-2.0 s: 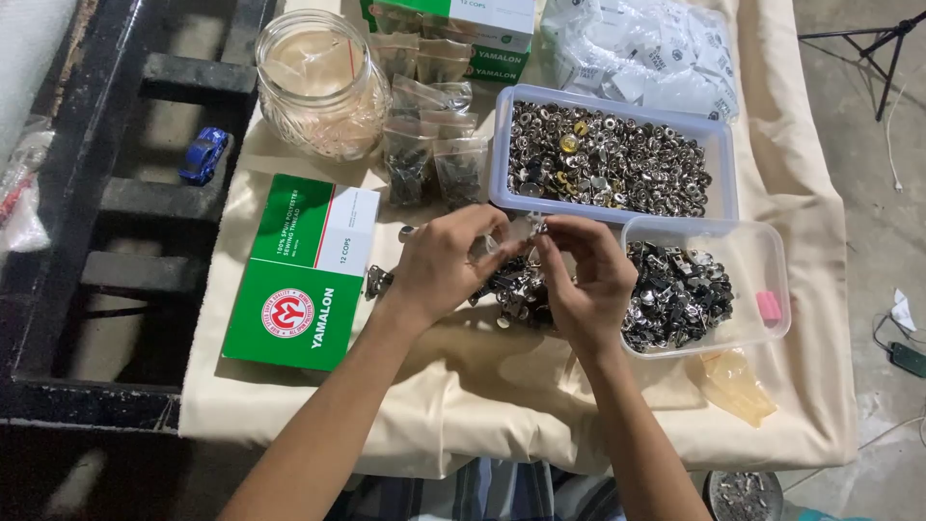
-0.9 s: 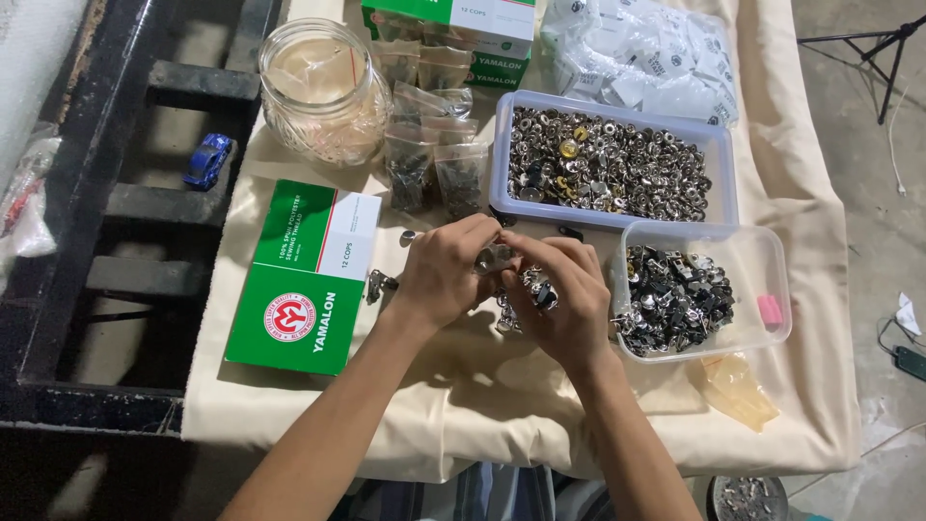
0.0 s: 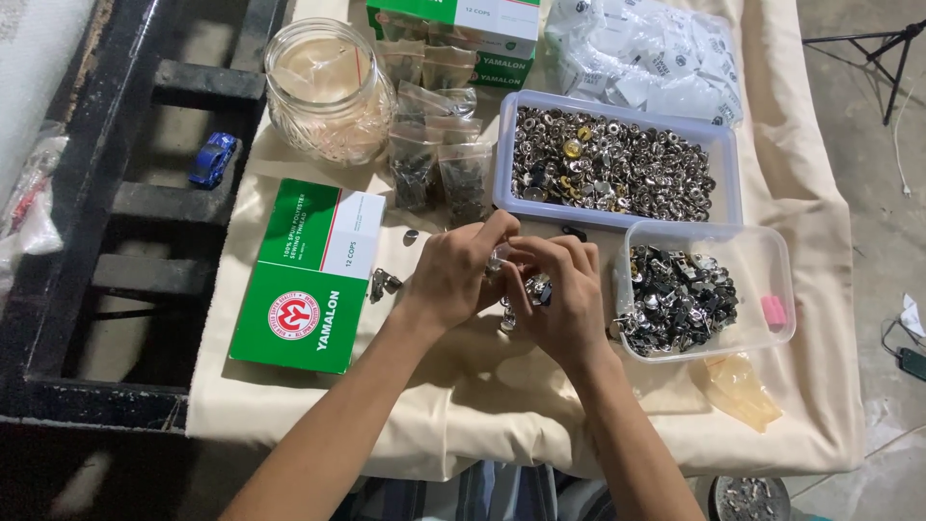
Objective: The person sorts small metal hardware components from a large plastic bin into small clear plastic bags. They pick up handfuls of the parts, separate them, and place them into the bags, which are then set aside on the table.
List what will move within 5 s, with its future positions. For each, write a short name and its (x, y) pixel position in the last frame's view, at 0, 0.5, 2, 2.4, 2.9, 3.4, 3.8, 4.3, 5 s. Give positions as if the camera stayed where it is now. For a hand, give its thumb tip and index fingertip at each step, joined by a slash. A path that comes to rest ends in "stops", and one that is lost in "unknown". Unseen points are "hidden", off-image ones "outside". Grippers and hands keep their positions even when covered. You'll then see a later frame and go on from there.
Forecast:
small clear zip bag of metal fasteners: (495, 262) (488, 241) (505, 251) (502, 247) (502, 260) (509, 243) (481, 230) (510, 240) (510, 248)
loose heap of metal fasteners: (528, 294) (528, 294) (528, 294) (528, 294) (528, 294) (528, 294) (518, 284) (506, 284) (506, 284)
left hand: (520, 267)/(507, 240) (523, 237)/(502, 237) (514, 254)/(519, 214) (530, 254)/(523, 188) (529, 271)/(509, 229) (520, 242)/(520, 232) (516, 231)/(486, 202) (535, 245)/(522, 217) (538, 260)/(526, 222)
right hand: (505, 260)/(512, 237) (560, 241)/(572, 225) (533, 243)/(522, 205) (530, 258)/(525, 203) (536, 248)/(532, 225) (560, 230)/(555, 225) (514, 311)/(521, 289) (567, 240)/(570, 236) (542, 258)/(536, 240)

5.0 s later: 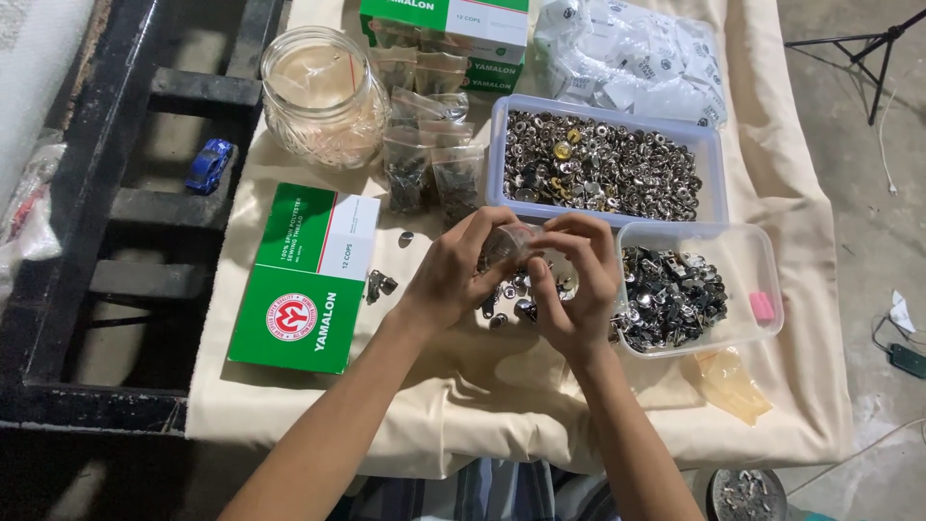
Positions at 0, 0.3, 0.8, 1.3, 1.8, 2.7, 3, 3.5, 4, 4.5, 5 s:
small clear zip bag of metal fasteners: (505, 247) (503, 248) (422, 210) (413, 194) stops
small clear zip bag: hidden hidden hidden hidden hidden (535, 223) (539, 223) (516, 241) (534, 231) (521, 245) (494, 218)
left hand: (533, 260)/(521, 223) (528, 264)/(518, 228) (448, 191)/(433, 186) (456, 184)/(390, 147) (306, 74)/(300, 72) (520, 187)/(510, 200) (525, 195)/(511, 212) (532, 210)/(566, 221) (544, 223)/(556, 215) (546, 255)/(549, 231) (530, 225)/(527, 198)
right hand: (536, 257)/(531, 239) (518, 256)/(523, 233) (532, 249)/(525, 236) (523, 250)/(512, 251) (505, 257)/(503, 257) (570, 215)/(559, 223) (566, 217)/(556, 226) (540, 225)/(527, 205) (548, 224)/(556, 223) (537, 251)/(535, 255) (508, 264)/(537, 213)

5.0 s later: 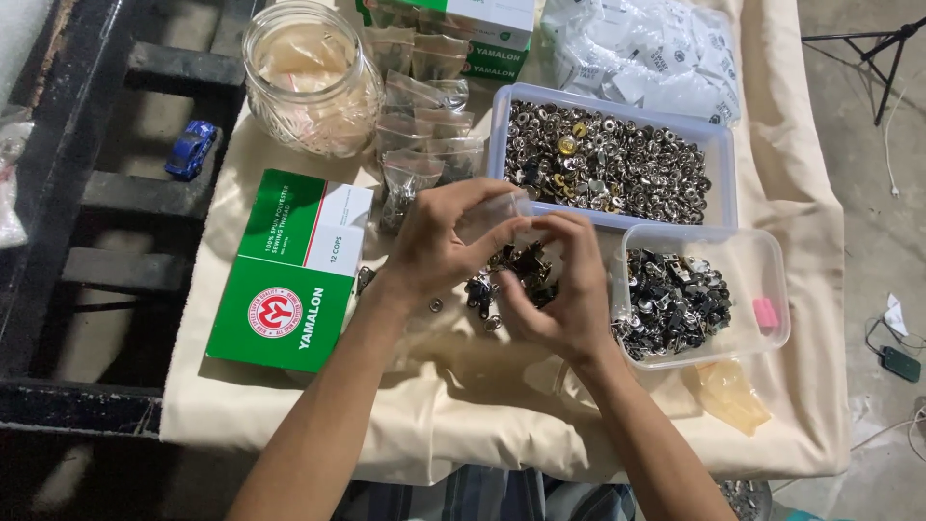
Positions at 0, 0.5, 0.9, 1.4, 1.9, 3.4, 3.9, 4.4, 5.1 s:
small clear zip bag: (489, 217) (474, 183) (485, 191) (499, 220) hidden (512, 229) (510, 227) (510, 233) (512, 223)
loose heap of metal fasteners: (512, 284) (487, 281) (507, 262) (527, 269) (532, 272) (527, 268) (519, 268) (519, 276) (523, 274)
left hand: (527, 226)/(525, 197) (493, 186)/(492, 152) (505, 196)/(514, 179) (523, 216)/(498, 227) (521, 220)/(505, 230) (519, 213)/(496, 236) (518, 211)/(494, 238) (520, 219)/(502, 245) (528, 219)/(515, 224)
right hand: (503, 267)/(535, 213) (457, 311)/(475, 234) (507, 257)/(496, 238) (504, 287)/(559, 235) (530, 322)/(569, 266) (516, 272)/(525, 240) (534, 262)/(529, 250) (498, 292)/(526, 241) (549, 265)/(540, 238)

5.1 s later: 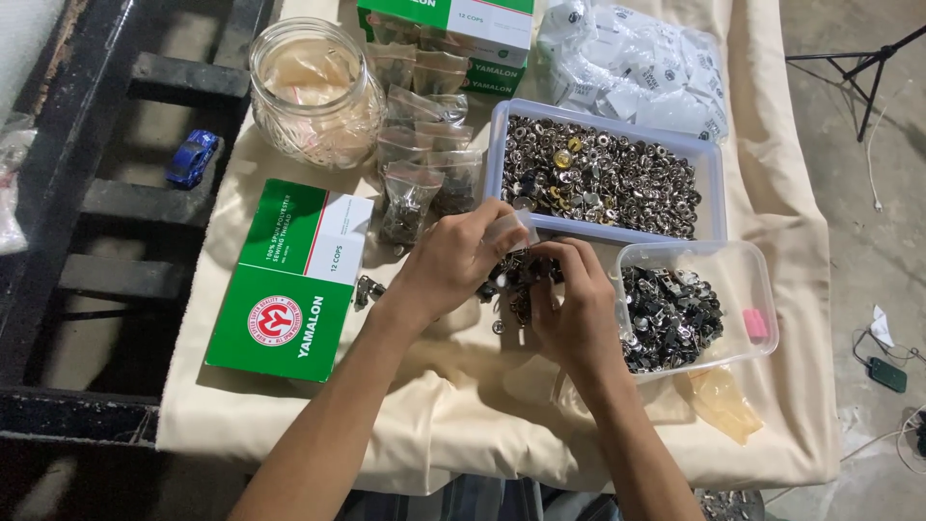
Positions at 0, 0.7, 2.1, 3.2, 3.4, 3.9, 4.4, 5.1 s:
small clear zip bag: (509, 233) (511, 247) (494, 241) (495, 258) (492, 258) (490, 249) (497, 251) (510, 264)
loose heap of metal fasteners: (519, 284) (523, 286) (517, 288) (517, 288) (517, 288) (523, 287) (523, 305) (523, 305)
left hand: (525, 230)/(512, 234) (527, 241)/(509, 248) (517, 242)/(494, 231) (503, 274)/(506, 245) (495, 252)/(504, 241) (497, 260)/(492, 239) (523, 264)/(505, 243) (526, 281)/(519, 252)
right hand: (544, 275)/(536, 248) (513, 296)/(528, 254) (558, 275)/(539, 260) (541, 266)/(547, 258) (547, 276)/(524, 268) (511, 284)/(509, 262) (562, 255)/(562, 242) (531, 266)/(531, 261)

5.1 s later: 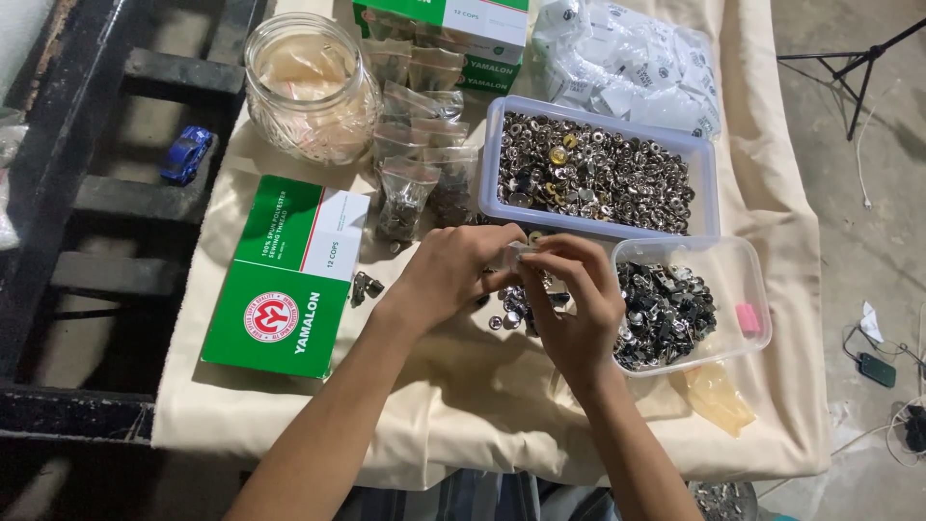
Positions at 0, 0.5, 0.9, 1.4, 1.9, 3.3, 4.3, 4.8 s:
small clear zip bag: (506, 259) (515, 250) (516, 253) (500, 250) (480, 236) (489, 238) (482, 240) (480, 239)
loose heap of metal fasteners: (518, 301) (518, 301) (518, 301) (516, 292) (502, 288) (516, 280) (519, 262) (511, 266)
left hand: (522, 277)/(515, 247) (530, 286)/(532, 226) (532, 280)/(546, 223) (526, 265)/(512, 232) (510, 242)/(484, 226) (493, 244)/(500, 237) (504, 239)/(487, 228) (501, 243)/(482, 232)
right hand: (527, 261)/(527, 255) (533, 259)/(528, 255) (535, 256)/(528, 255) (535, 263)/(538, 234) (483, 307)/(500, 253) (510, 306)/(514, 253) (506, 316)/(517, 310) (504, 282)/(502, 263)

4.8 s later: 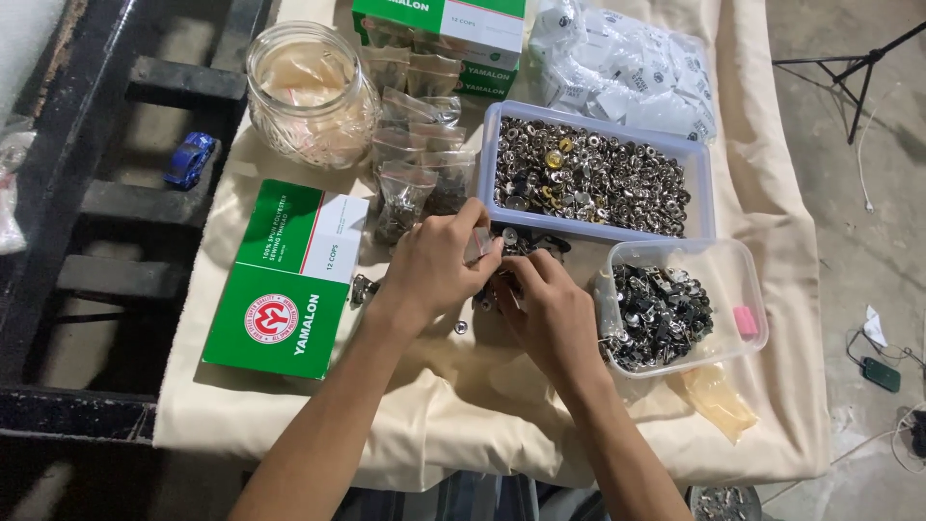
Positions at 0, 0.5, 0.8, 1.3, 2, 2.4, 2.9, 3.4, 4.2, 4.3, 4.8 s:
small clear zip bag: (479, 243) (491, 242) (486, 250) (483, 261) (486, 254) (487, 260) (486, 261) (490, 267) (485, 261) (482, 265) (492, 266)
loose heap of metal fasteners: (509, 269) (508, 285) (508, 285) (512, 273) (502, 288) (507, 286) (509, 282) (505, 290) (505, 291) (506, 284) (508, 292)
left hand: (499, 247)/(481, 236) (511, 242)/(519, 216) (514, 253)/(503, 235) (492, 268)/(495, 242) (491, 253)/(499, 243) (499, 268)/(497, 246) (498, 269)/(499, 237) (497, 273)/(502, 245) (498, 270)/(498, 252) (498, 281)/(491, 253) (491, 265)/(498, 263)
right hand: (502, 286)/(501, 267) (533, 262)/(529, 252) (554, 252)/(549, 246) (515, 277)/(522, 241) (523, 263)/(525, 249) (531, 278)/(530, 249) (538, 273)/(539, 246) (519, 265)/(519, 251) (533, 257)/(535, 242) (524, 269)/(536, 245) (521, 275)/(523, 255)

